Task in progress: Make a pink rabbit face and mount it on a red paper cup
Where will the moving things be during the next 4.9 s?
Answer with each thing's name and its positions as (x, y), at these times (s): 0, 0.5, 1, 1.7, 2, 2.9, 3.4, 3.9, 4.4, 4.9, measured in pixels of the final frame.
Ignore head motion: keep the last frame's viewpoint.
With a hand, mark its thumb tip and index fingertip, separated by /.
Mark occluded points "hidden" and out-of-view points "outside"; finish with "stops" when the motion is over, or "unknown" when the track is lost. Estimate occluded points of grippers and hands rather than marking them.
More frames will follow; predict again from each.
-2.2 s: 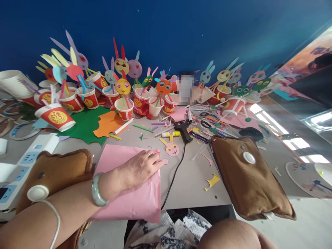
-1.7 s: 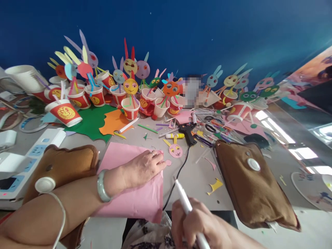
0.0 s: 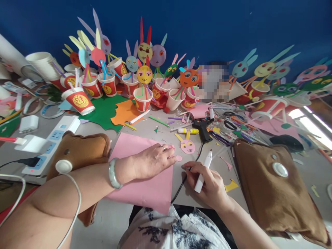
white marker pen: (204, 172) (206, 172) (206, 171) (202, 169) (200, 169) (199, 169) (204, 169) (218, 182) (208, 175) (205, 175)
right hand: (189, 171)/(190, 173) (191, 170)/(190, 169) (191, 170)/(190, 168) (186, 171)/(184, 161) (185, 171)/(183, 161) (186, 170)/(182, 163) (190, 169)/(187, 164) (209, 172)/(197, 163) (193, 165)/(193, 164) (191, 166)/(192, 165)

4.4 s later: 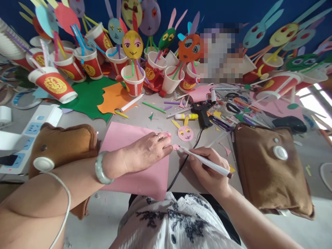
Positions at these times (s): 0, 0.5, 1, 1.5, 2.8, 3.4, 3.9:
white marker pen: (206, 163) (204, 163) (203, 162) (206, 162) (206, 163) (204, 163) (195, 158)
right hand: (191, 153)/(191, 152) (189, 154)/(190, 154) (187, 154)/(189, 154) (190, 154)/(189, 148) (192, 155)/(189, 152) (190, 155)/(190, 153) (185, 153)/(180, 145)

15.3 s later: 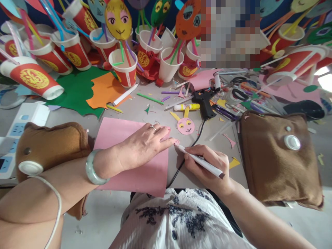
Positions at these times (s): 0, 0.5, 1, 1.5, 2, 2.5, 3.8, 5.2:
white marker pen: (201, 161) (203, 162) (205, 163) (205, 163) (218, 153) (229, 155) (178, 150) hidden
pink marker cap: hidden hidden hidden hidden (162, 125) hidden (154, 125) hidden
left hand: (160, 141)/(173, 139) (160, 142)/(174, 139) (160, 142)/(175, 139) (159, 141)/(175, 139) (159, 128)/(171, 122) (166, 126)/(169, 119) (167, 125)/(178, 119) (159, 129)/(164, 123)
right hand: (187, 153)/(187, 155) (190, 153)/(189, 156) (192, 153)/(191, 156) (192, 154)/(192, 157) (203, 144)/(209, 141) (212, 147)/(210, 146) (171, 148)/(173, 148) (264, 85)/(253, 86)

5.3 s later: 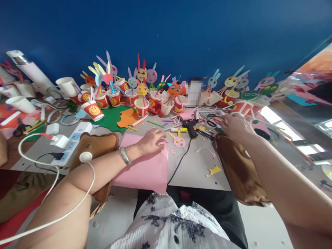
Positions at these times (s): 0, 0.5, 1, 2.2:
right hand: (219, 119)/(217, 120) (173, 142)/(171, 143) (168, 142)/(168, 143) (168, 142)/(170, 142)

